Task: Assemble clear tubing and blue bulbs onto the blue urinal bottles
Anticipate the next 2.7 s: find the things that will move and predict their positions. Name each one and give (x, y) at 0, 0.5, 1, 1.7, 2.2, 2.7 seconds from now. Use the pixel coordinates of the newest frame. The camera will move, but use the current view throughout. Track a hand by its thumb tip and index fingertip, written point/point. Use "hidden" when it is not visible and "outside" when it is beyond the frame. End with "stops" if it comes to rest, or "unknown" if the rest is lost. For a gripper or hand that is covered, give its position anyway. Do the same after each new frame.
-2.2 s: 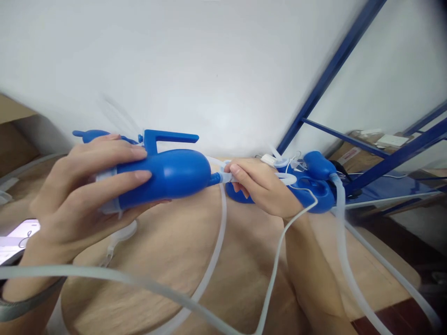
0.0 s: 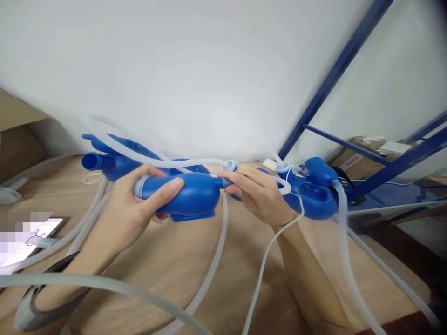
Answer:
blue bulb with handle and pale cap: (180, 195) (152, 170) (159, 174) (165, 179) stops
clear flexible tubing: (281, 183) (244, 184) (261, 189) (263, 192) (264, 188) (264, 188)
small metal hose clamp: hidden (212, 168) (222, 169) (224, 176) (219, 174) (219, 171)
left hand: (183, 178)/(168, 183) (157, 163)/(138, 162) (157, 164)/(144, 163) (167, 171)/(152, 168) (172, 174)/(156, 169) (169, 171)/(157, 169)
right hand: (225, 191)/(214, 181) (222, 183)/(221, 174) (227, 173)/(205, 181) (216, 180)/(206, 191) (212, 177)/(209, 196) (215, 176)/(210, 193)

